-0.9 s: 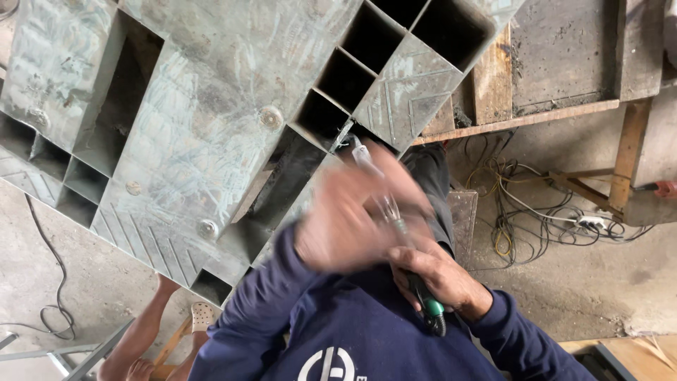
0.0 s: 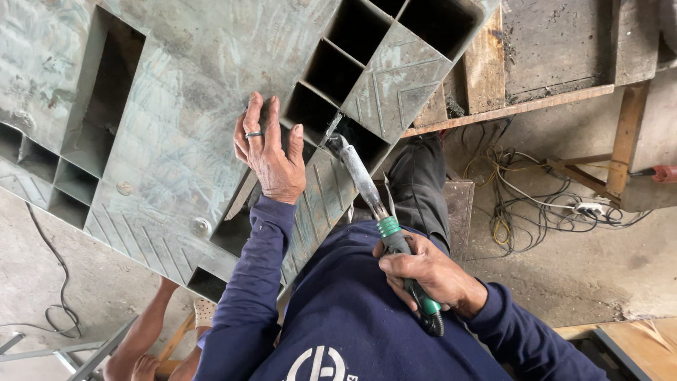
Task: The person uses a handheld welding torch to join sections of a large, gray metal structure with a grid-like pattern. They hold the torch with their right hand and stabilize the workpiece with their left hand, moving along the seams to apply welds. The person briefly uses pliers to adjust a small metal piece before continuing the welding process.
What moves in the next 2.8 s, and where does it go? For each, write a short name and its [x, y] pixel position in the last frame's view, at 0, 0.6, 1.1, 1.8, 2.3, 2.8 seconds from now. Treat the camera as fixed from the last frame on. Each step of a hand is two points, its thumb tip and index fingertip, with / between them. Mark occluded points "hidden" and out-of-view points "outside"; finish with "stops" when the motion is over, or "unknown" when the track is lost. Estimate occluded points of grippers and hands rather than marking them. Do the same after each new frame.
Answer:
green-handled welding iron: [387, 224] [392, 221] [397, 221] stops
left hand: [300, 126]/[275, 99] [309, 121]/[285, 94] [326, 146]/[326, 139] [323, 145]/[322, 138] [311, 148]/[314, 135] [308, 147]/[310, 138]
right hand: [385, 265]/[378, 256] [391, 260]/[383, 256] [397, 255]/[389, 255] [408, 247]/[397, 252] [404, 263]/[398, 256] [405, 253]/[401, 252]

